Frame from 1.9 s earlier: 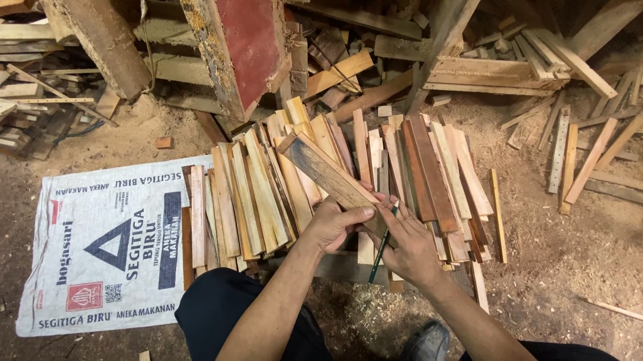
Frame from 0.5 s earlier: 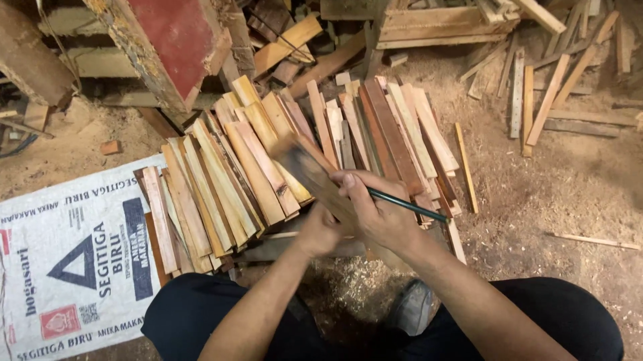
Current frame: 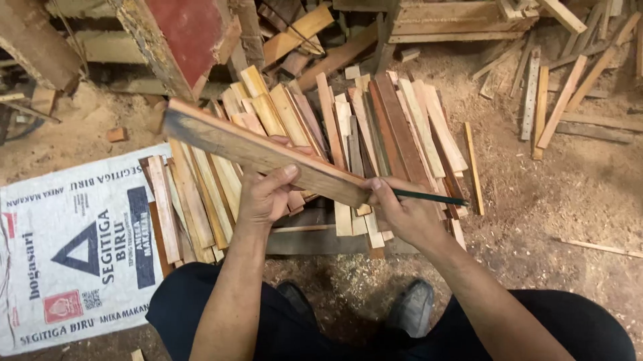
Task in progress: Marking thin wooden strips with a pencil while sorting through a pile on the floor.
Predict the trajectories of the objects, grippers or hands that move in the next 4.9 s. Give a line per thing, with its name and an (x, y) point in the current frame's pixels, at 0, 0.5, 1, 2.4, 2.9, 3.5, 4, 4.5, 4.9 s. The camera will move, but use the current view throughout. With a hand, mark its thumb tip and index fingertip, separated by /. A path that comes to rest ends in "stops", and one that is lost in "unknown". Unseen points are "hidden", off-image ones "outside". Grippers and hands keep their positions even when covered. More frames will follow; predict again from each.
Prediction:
green pencil: (424, 197) (405, 202) (316, 198) (404, 189) (402, 187) (407, 195) (379, 216) (375, 219) (446, 206)
long wooden template with dark stain: (269, 156) (304, 169) (232, 184) (385, 142) (382, 141) (374, 126) (326, 152) (320, 160) (334, 166)
pinkish wooden strip: (276, 146) (311, 163) (267, 180) (250, 164) stops
salmon wooden strip: (330, 120) (330, 120) (330, 120) (330, 120) (346, 141) (318, 121) (338, 149) (330, 154) (351, 165)
left hand: (291, 165)/(281, 139) (321, 181)/(313, 151) (234, 178)/(238, 175) (366, 194)/(350, 192) (373, 184)/(352, 182) (370, 185)/(360, 163) (381, 200)/(376, 171) (370, 195)/(366, 169) (383, 213)/(383, 189)
right hand: (376, 185)/(363, 187) (377, 179)/(367, 170) (288, 189)/(286, 191) (391, 191)/(405, 173) (390, 190)/(402, 172) (386, 189)/(403, 163) (369, 205)/(377, 179) (362, 209)/(370, 187) (404, 182)/(392, 161)

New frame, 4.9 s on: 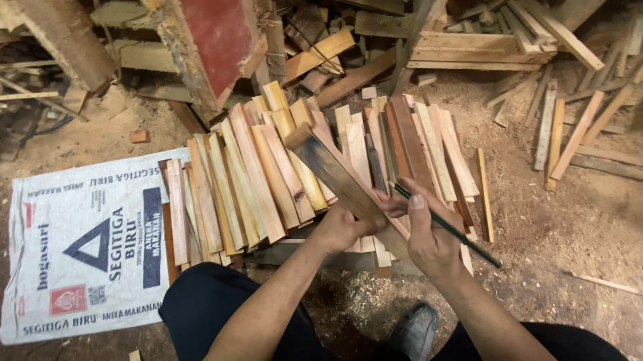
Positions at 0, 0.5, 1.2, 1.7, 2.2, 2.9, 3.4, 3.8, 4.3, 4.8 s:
green pencil: (447, 226) (447, 231) (432, 211) (452, 214) (451, 222) (345, 213) (350, 207) (374, 235) (377, 222) (364, 233)
long wooden template with dark stain: (340, 180) (359, 200) (308, 169) (279, 162) (296, 170) (254, 177) (270, 169) (303, 174) (345, 195) (341, 213)
salmon wooden strip: (357, 180) (367, 181) (315, 156) (287, 151) (309, 162) (291, 171) (258, 150) stops
left hand: (386, 229)/(386, 206) (391, 248)/(394, 244) (362, 201)/(362, 174) (312, 175)/(308, 152) (322, 178)/(321, 155) (269, 178)/(265, 172) (264, 165)/(266, 159) (300, 170)/(300, 164) (348, 198)/(346, 189) (358, 203)/(345, 205)
right hand: (407, 200)/(397, 179) (395, 200)/(384, 193) (385, 196)/(372, 192) (397, 194)/(385, 192) (405, 184)/(397, 181) (321, 203)/(320, 198) (332, 195)/(329, 186) (361, 218)/(362, 204) (369, 198)/(371, 190) (355, 233)/(354, 226)

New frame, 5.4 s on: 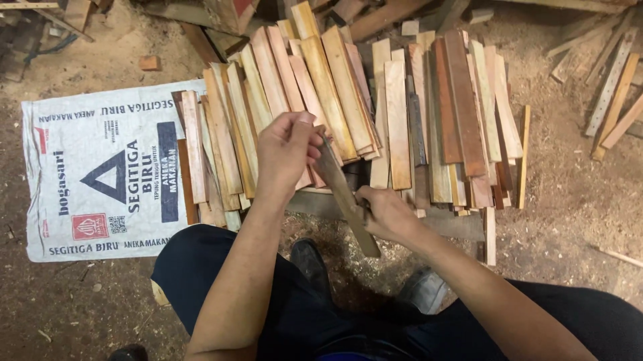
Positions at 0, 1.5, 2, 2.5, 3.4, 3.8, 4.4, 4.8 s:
green pencil: hidden hidden (335, 211) (410, 173) (428, 193) (439, 205) (435, 213) (504, 219)
long wooden template with dark stain: (348, 199) (292, 215) (354, 213) stops
short dark grey template strip: (416, 125) (416, 125) (416, 125) (416, 125) (413, 99) (396, 133) (378, 151) (399, 162)
short pale wooden strip: (398, 125) (398, 125) (398, 125) (398, 125) (404, 125) (372, 139) (372, 141) (394, 149)
left hand: (305, 118)/(315, 124) (287, 101)/(302, 106) (291, 105)/(304, 110) (351, 121)/(358, 126) (379, 135)/(380, 138) (416, 166)/(414, 148) (432, 185)/(428, 153) (437, 188)/(432, 162)
right hand: (367, 216)/(362, 210) (337, 215)/(340, 219) (340, 195)/(340, 183) (407, 152)/(413, 152) (394, 140)/(416, 144) (419, 175)/(429, 155) (420, 184)/(426, 168) (468, 176)/(462, 142)

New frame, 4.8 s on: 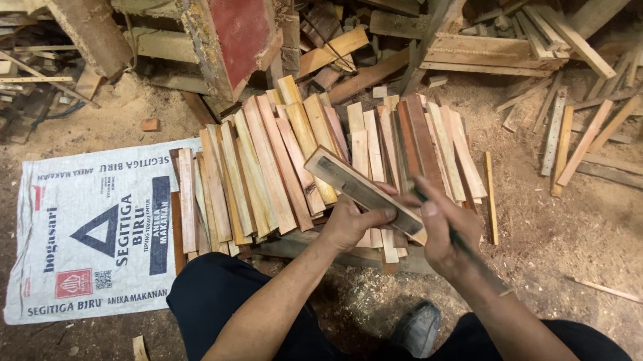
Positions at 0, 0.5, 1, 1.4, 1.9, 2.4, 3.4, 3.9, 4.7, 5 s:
green pencil: (454, 236) (456, 226) (447, 215) (504, 241) (539, 217) (491, 205) (395, 176) (421, 179) (405, 234) (402, 234)
short dark grey template strip: (368, 196) (363, 192) (374, 198) (343, 175) (397, 213) (400, 219) (388, 131) (407, 142) (353, 189) (350, 189)
short pale wooden strip: (362, 185) (356, 179) (360, 177) (354, 175) (388, 192) (392, 198) (286, 147) (301, 151) stops
strip with brown and pale faces: (426, 148) (426, 148) (426, 148) (426, 148) (426, 148) (426, 148) (426, 148) (409, 167) (340, 176) (337, 175)
left hand: (400, 216)/(395, 194) (400, 223)/(397, 201) (403, 240)/(401, 213) (367, 190)/(364, 169) (398, 246)/(403, 231) (400, 249)/(400, 241) (306, 163)/(296, 152) (339, 179)/(341, 171) (380, 202)/(375, 179) (380, 203)/(375, 182)
right hand: (422, 202)/(413, 175) (406, 190)/(389, 201) (393, 176)/(374, 182) (440, 205)/(422, 214) (476, 175)/(441, 179) (439, 171)/(436, 188) (393, 158)/(403, 150) (413, 182)/(415, 172) (392, 218)/(397, 199) (392, 215)/(398, 202)

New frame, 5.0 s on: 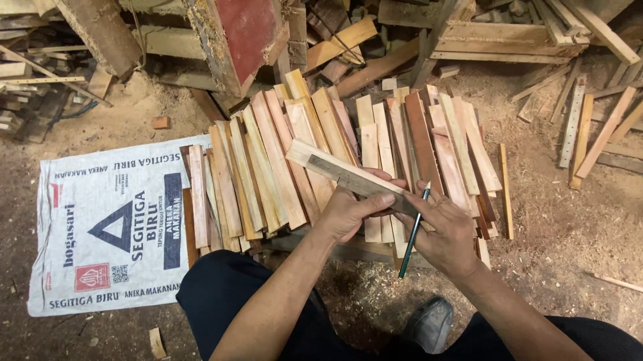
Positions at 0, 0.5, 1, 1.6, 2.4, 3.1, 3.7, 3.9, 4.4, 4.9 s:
green pencil: (414, 231) (414, 235) (459, 245) (464, 234) (470, 219) (502, 222) (415, 226) (387, 216) (330, 183) (416, 207)
short dark grey template strip: (362, 185) (361, 186) (382, 208) (383, 209) (347, 179) (409, 233) (354, 188) (322, 185) (277, 170) (402, 170)
strip with brown and pale faces: (349, 170) (347, 170) (376, 188) (382, 186) (350, 167) (410, 212) (350, 173) (339, 169) (310, 165) (283, 161)
cream wooden strip: (371, 158) (371, 158) (371, 158) (371, 158) (371, 158) (371, 158) (371, 158) (371, 158) (371, 158) (366, 173)
left hand: (392, 199)/(387, 178) (393, 200)/(387, 181) (422, 249)/(398, 251) (418, 248)/(416, 234) (370, 188)/(367, 167) (406, 266)/(410, 257) (374, 188)/(356, 178) (335, 179)/(319, 167) (271, 145)/(273, 148) (385, 224)/(367, 227)
right hand: (404, 211)/(410, 199) (403, 212)/(410, 196) (411, 198)/(384, 194) (416, 194)/(390, 199) (424, 200)/(410, 213) (443, 194)/(426, 218) (385, 210)/(385, 196) (366, 204)/(365, 193) (311, 175)/(314, 160) (400, 203)/(412, 186)

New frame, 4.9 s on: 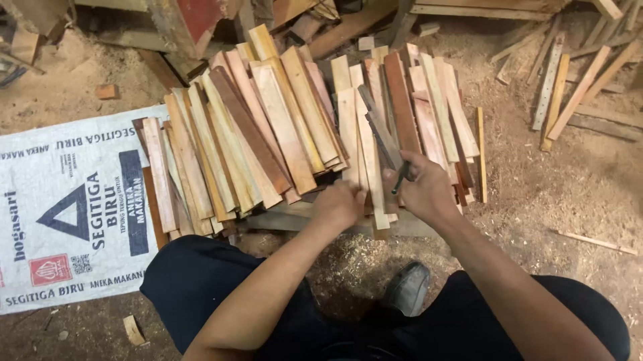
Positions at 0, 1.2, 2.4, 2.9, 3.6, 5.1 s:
green pencil: (400, 178) (383, 208) (449, 201) (445, 194) (440, 200) (448, 199)
short dark grey template strip: (385, 138) (341, 154) (368, 174) (358, 171) (316, 144) (339, 160)
cream wooden strip: (349, 145) (309, 145) (342, 147) (329, 147) (295, 128) (317, 142)
left hand: (369, 196)/(350, 200) (370, 185)/(365, 151) (396, 214)/(395, 200) (382, 213)/(382, 191) (343, 158)/(337, 132) (370, 187)/(372, 161)
right hand: (384, 174)/(396, 155) (370, 189)/(375, 169) (398, 167)/(381, 165) (390, 167)/(374, 164) (397, 179)/(387, 178) (408, 179)/(386, 185)

